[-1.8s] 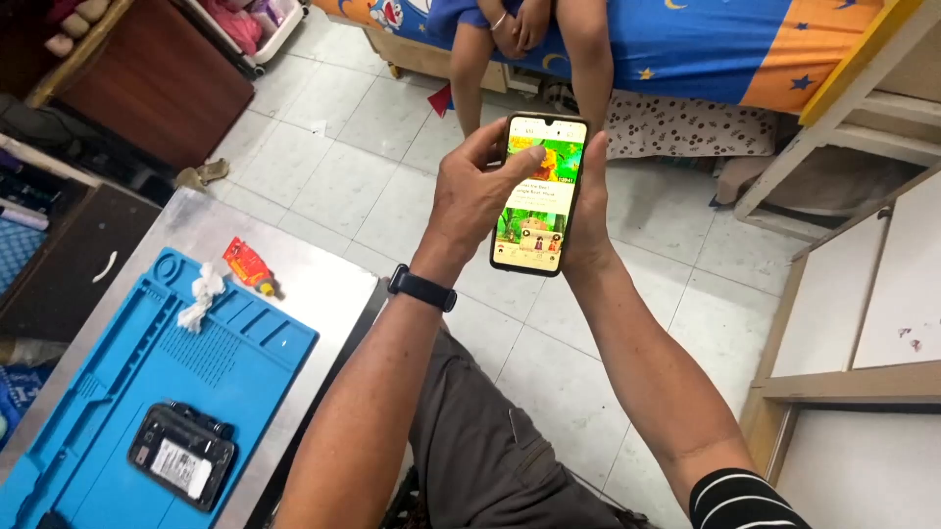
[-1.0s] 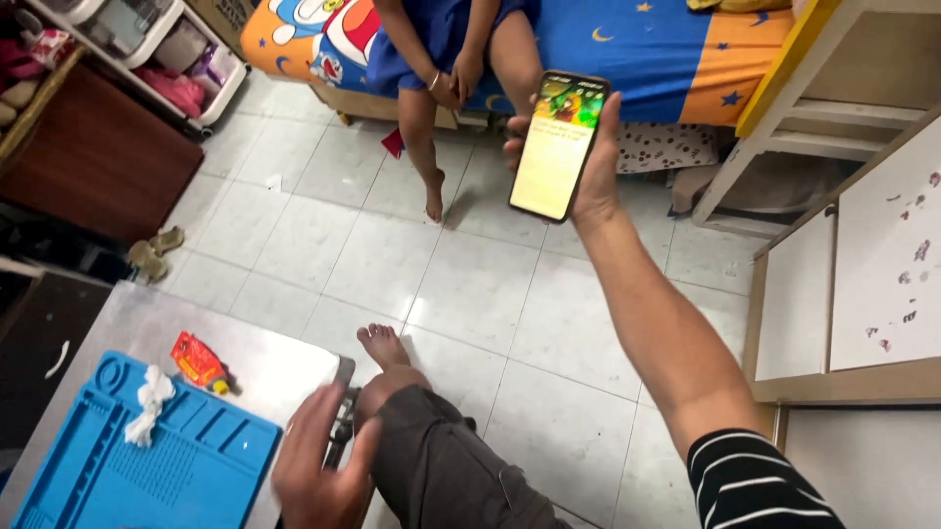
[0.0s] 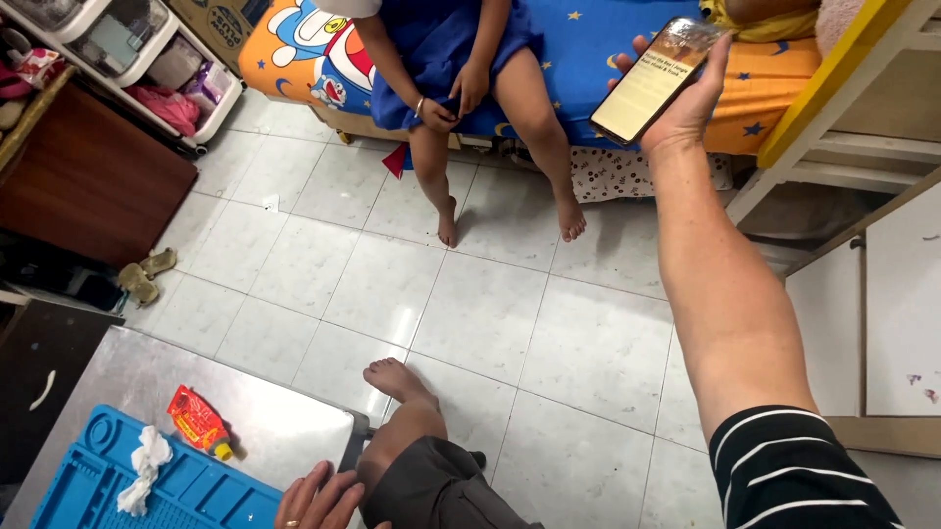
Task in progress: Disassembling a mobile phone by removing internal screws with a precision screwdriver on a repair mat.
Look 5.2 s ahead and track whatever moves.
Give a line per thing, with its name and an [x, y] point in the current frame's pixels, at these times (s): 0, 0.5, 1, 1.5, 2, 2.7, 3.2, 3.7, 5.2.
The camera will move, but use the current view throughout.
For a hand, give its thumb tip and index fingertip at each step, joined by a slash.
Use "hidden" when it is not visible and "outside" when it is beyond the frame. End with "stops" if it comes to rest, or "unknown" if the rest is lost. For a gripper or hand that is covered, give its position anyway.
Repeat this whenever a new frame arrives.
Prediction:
smartphone with lit screen: [657, 81] [653, 109] [671, 115] [715, 108] [713, 69] [404, 62] [404, 62] [404, 62] [122, 474]
left hand: [388, 522]/[363, 485] [356, 496]/[357, 485] [361, 496]/[356, 482] [340, 490]/[343, 477] [353, 491]/[349, 468] [396, 520]/[362, 479] outside/[368, 503] outside outside
right hand: [726, 40]/[653, 34] [710, 88]/[660, 59] [722, 92]/[668, 58] [771, 76]/[710, 50] [777, 36]/[708, 12] [476, 60]/[481, 0] [440, 223]/[453, 191] [429, 264]/[428, 244] [232, 477]/[219, 446]

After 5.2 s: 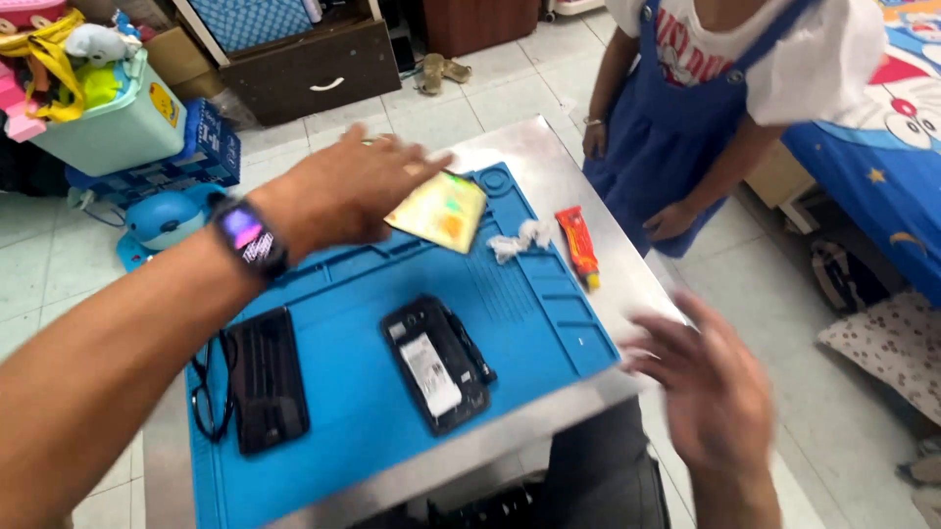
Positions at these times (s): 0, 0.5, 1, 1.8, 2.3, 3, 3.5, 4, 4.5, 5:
smartphone with lit screen: [438, 210] [589, 394] [616, 385] [653, 357] [657, 323] [667, 311] [701, 290] [708, 283] [731, 252] [745, 215]
left hand: [385, 228]/[456, 155] outside [811, 485]/[770, 430] [785, 481]/[743, 371] [940, 523]/[820, 379] outside/[797, 372] outside/[798, 409] outside/[785, 401] outside/[660, 420] [680, 425]/[625, 313]
right hand: [707, 333]/[674, 295] [690, 507]/[612, 435] [763, 492]/[652, 431] [815, 445]/[722, 398] [910, 456]/[777, 388] [910, 455]/[779, 371] outside/[810, 376] outside/[833, 358] outside/[850, 327] outside/[836, 239]

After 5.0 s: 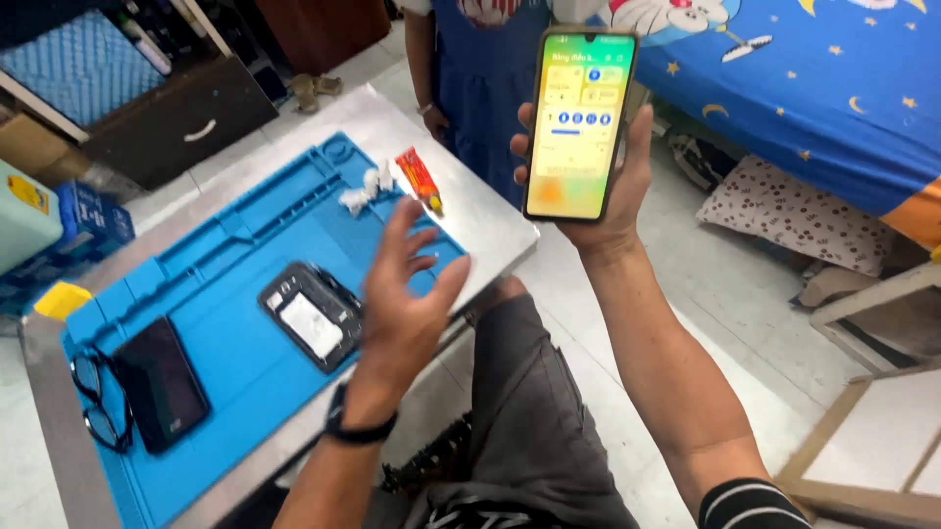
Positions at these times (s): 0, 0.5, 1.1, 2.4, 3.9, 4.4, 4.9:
smartphone with lit screen: [579, 125] [560, 82] [546, 71] [509, 66] [555, 102] [563, 117] hidden
left hand: [466, 259]/[410, 193] [573, 124]/[511, 53] [532, 104]/[487, 47] [253, 428]/[236, 391] [253, 285]/[232, 259] [258, 295]/[242, 273] [259, 292]/[250, 273]
right hand: [647, 114]/[549, 89] [610, 73]/[549, 55] [596, 59]/[535, 41] [544, 40]/[486, 38] [549, 82]/[537, 88] [538, 89]/[533, 139] unknown

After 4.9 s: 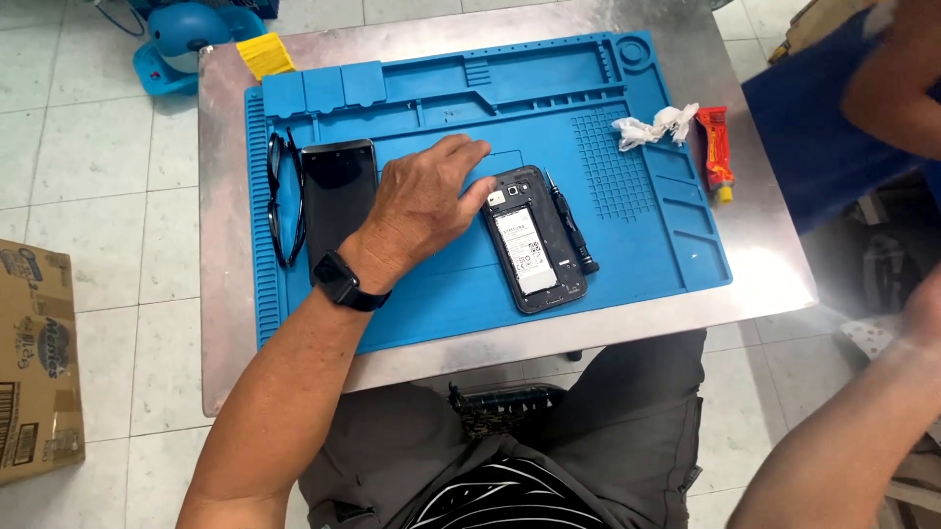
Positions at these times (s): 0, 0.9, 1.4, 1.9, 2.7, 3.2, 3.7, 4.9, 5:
black precision screwdriver: [572, 226] [583, 224] [634, 183] [548, 121] [534, 165] [530, 172] [531, 171] [521, 185] [515, 184]
left hand: [492, 179]/[489, 149] [554, 328]/[525, 282] [508, 276]/[490, 245] [536, 294]/[486, 299] [541, 318]/[539, 308] [536, 313]/[534, 309] [539, 315]/[535, 311] [534, 298]/[536, 297] [538, 295]/[534, 295]

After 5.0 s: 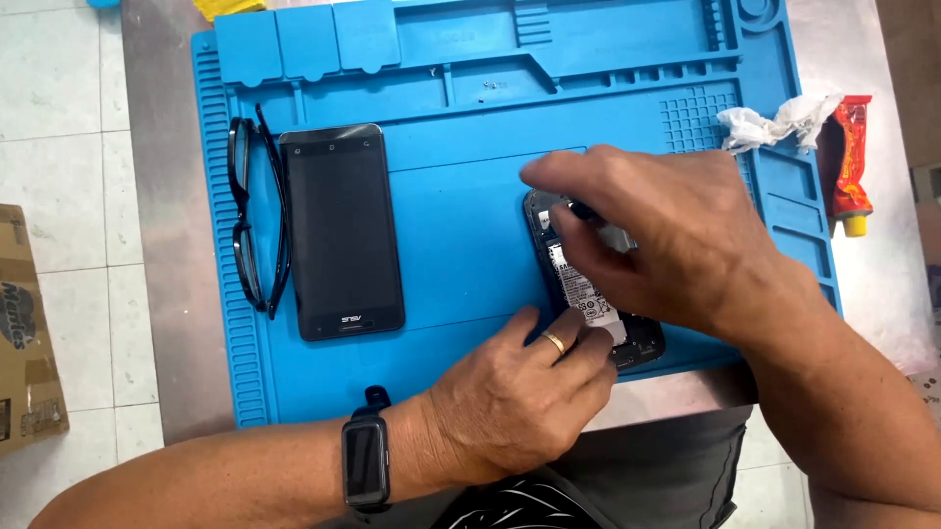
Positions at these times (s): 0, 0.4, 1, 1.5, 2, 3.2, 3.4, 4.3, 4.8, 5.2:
black precision screwdriver: [591, 219] [584, 199] [596, 206] [590, 197] [569, 166] [574, 173] [570, 180] [579, 179] [584, 176] [586, 174]
left hand: [608, 373]/[598, 363] [608, 360]/[598, 356] [661, 371]/[654, 378] [630, 340]/[619, 370] [567, 386]/[560, 394] [502, 220]/[487, 218] [506, 223]/[493, 209] [508, 223]/[499, 202] stops
right hand: [569, 198]/[540, 177] [563, 172]/[517, 156] [567, 180]/[521, 170] [573, 185]/[522, 168] [515, 141]/[544, 124] [557, 167]/[528, 127] [576, 182]/[526, 141] [589, 178]/[545, 144] [582, 179]/[539, 147] [592, 173]/[548, 140]

